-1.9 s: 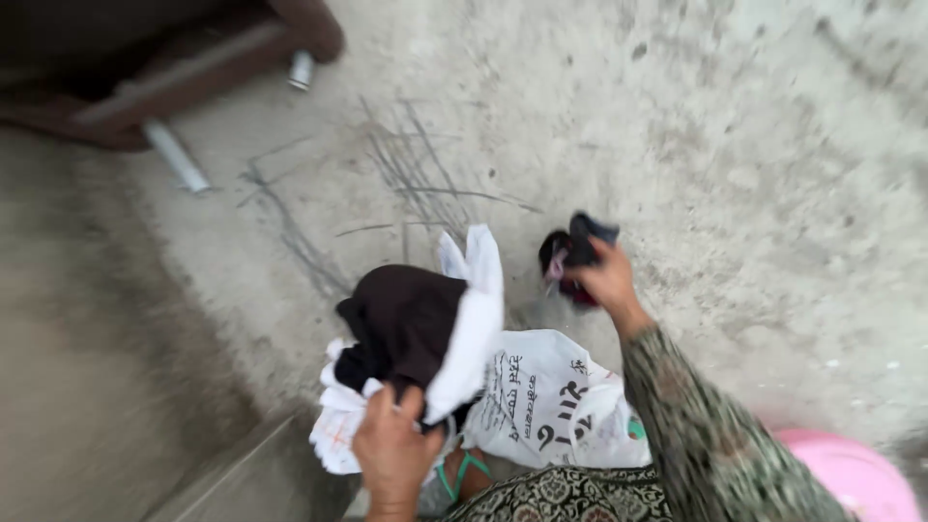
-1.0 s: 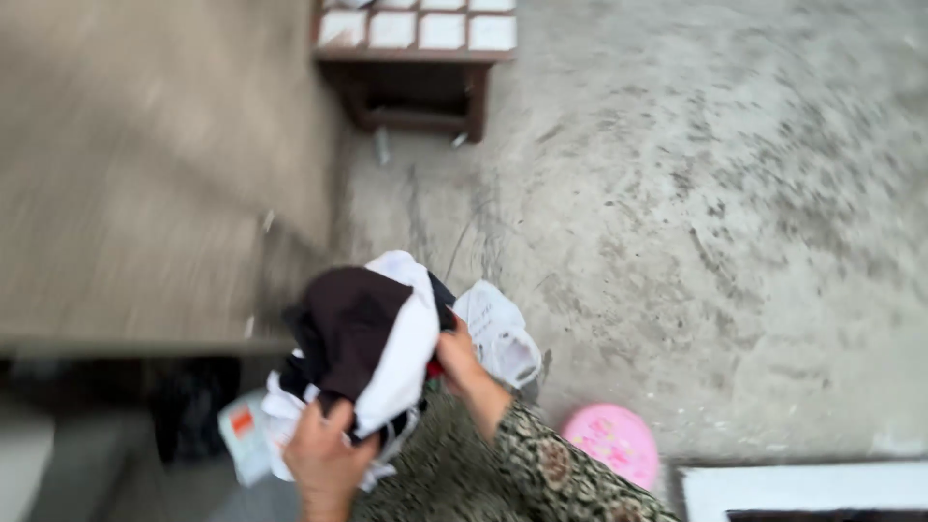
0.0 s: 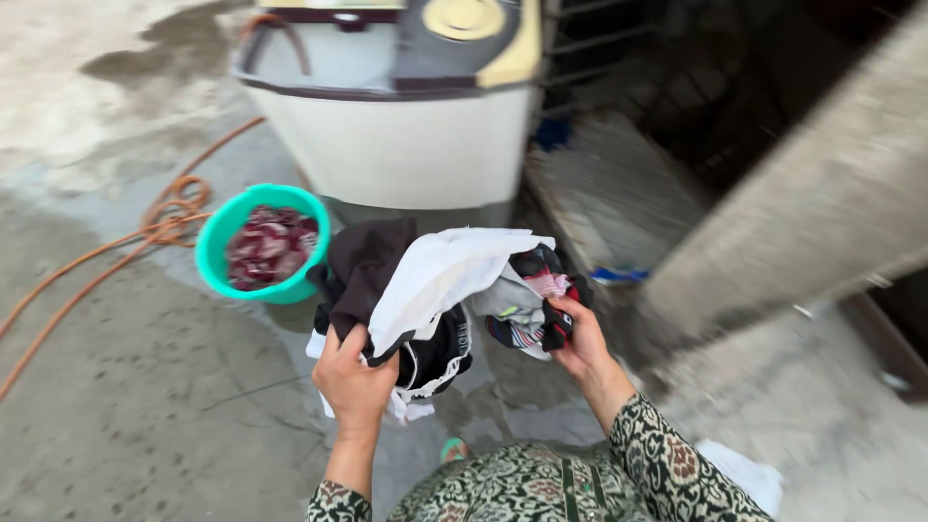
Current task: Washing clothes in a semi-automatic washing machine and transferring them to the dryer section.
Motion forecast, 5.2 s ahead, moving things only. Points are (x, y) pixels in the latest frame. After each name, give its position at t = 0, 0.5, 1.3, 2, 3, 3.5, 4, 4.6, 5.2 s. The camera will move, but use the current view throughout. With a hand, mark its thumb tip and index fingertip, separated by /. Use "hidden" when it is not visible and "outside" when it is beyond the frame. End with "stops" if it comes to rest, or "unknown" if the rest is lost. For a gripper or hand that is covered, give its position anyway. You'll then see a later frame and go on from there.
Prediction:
bundle of dark and white clothes: (406, 304) (271, 185) outside outside outside outside outside outside outside
bunch of multicolored socks: (529, 302) (453, 270) (489, 86) (438, 36) (427, 45) (428, 50) (413, 53) (405, 53) (371, 54)
left hand: (396, 339)/(373, 331) (316, 298)/(283, 279) (295, 23)/(273, 14) (299, 40)/(315, 20) outside/(327, 8) (306, 43)/(307, 47) (323, 103)/(328, 100) (293, 22)/(297, 24) (362, 43)/(366, 55)
right hand: (550, 297)/(541, 289) (477, 267)/(471, 267) (506, 86)/(503, 84) (451, 40)/(451, 38) (435, 45)/(440, 44) (435, 54)/(440, 52) (419, 56)/(425, 55) (409, 53)/(419, 54) (367, 51)/(375, 46)

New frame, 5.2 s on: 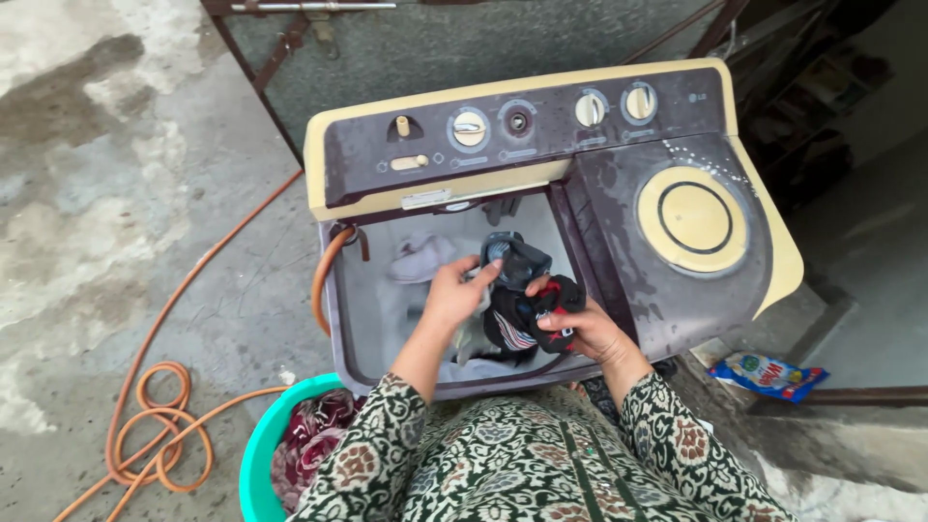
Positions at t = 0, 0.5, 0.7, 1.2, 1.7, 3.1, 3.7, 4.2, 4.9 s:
bunch of multicolored socks: (525, 294) (510, 292) (505, 316) (513, 300) (523, 297) (511, 305) (507, 321) (507, 326) (504, 314)
left hand: (495, 268)/(490, 269) (474, 261)/(494, 261) (474, 263)/(486, 270) (472, 309)/(479, 265) (423, 245)/(421, 240) (443, 278)/(423, 268) (473, 320)/(470, 291) (482, 343)/(472, 323) (478, 343)/(483, 334)
right hand: (546, 319)/(535, 288) (530, 300)/(523, 288) (534, 311)/(514, 285) (521, 288)/(518, 273) (527, 279)/(527, 275) (512, 297)/(516, 286) (513, 314)/(508, 306) (506, 326)/(509, 305) (506, 301)/(519, 287)

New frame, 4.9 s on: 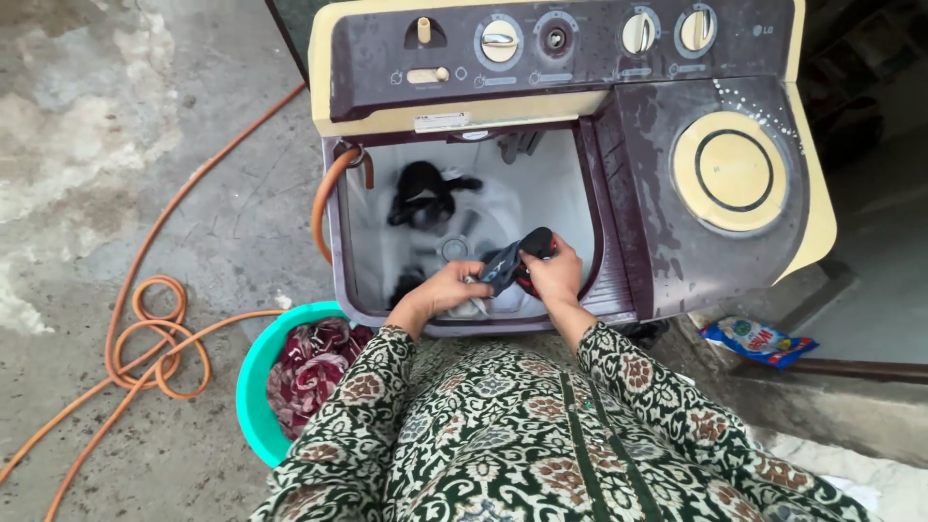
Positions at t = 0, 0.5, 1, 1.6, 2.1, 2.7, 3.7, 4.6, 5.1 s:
bunch of multicolored socks: (518, 264) (510, 271) (532, 250) (521, 247) (495, 275) (501, 238) (538, 232) (496, 235) (509, 223)
left hand: (487, 291)/(493, 282) (416, 237)/(410, 221) (447, 237)/(445, 212) (490, 264)/(477, 230) (474, 260)/(482, 265) (496, 253)/(483, 230) (472, 247)/(450, 243) (501, 249)/(482, 217) (494, 232)/(495, 218)
right hand: (521, 251)/(537, 237) (504, 269)/(508, 239) (565, 221)/(531, 225) (556, 217)/(516, 219) (522, 239)/(519, 234) (527, 256)/(526, 214) (612, 217)/(608, 204) (513, 249)/(511, 212) (523, 230)/(527, 208)

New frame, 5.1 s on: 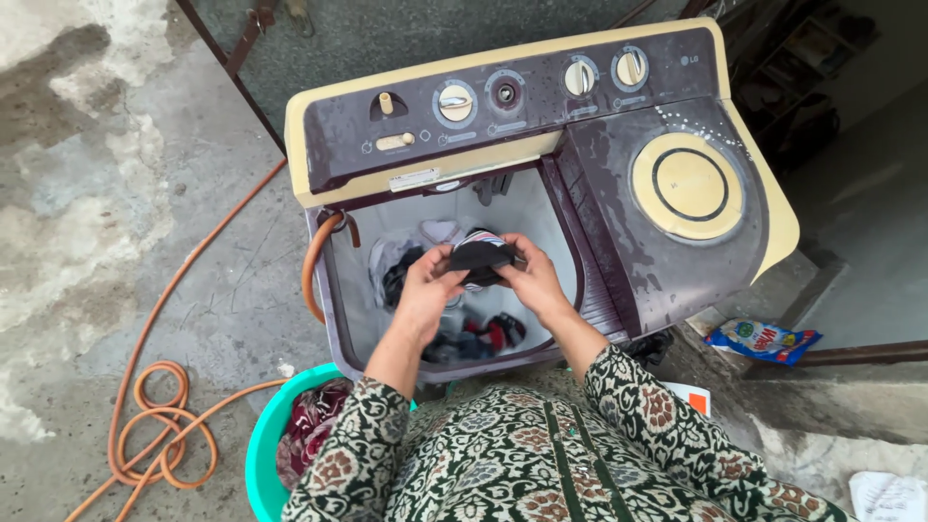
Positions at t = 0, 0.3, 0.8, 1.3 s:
bunch of multicolored socks: (478, 258) (480, 271) (475, 294) (497, 271)
left hand: (465, 269)/(464, 255) (454, 267)/(459, 249) (458, 270)/(470, 267) (484, 300)/(460, 241)
right hand: (493, 263)/(493, 242) (501, 279)/(489, 251) (501, 288)/(476, 274) (517, 277)/(499, 263)

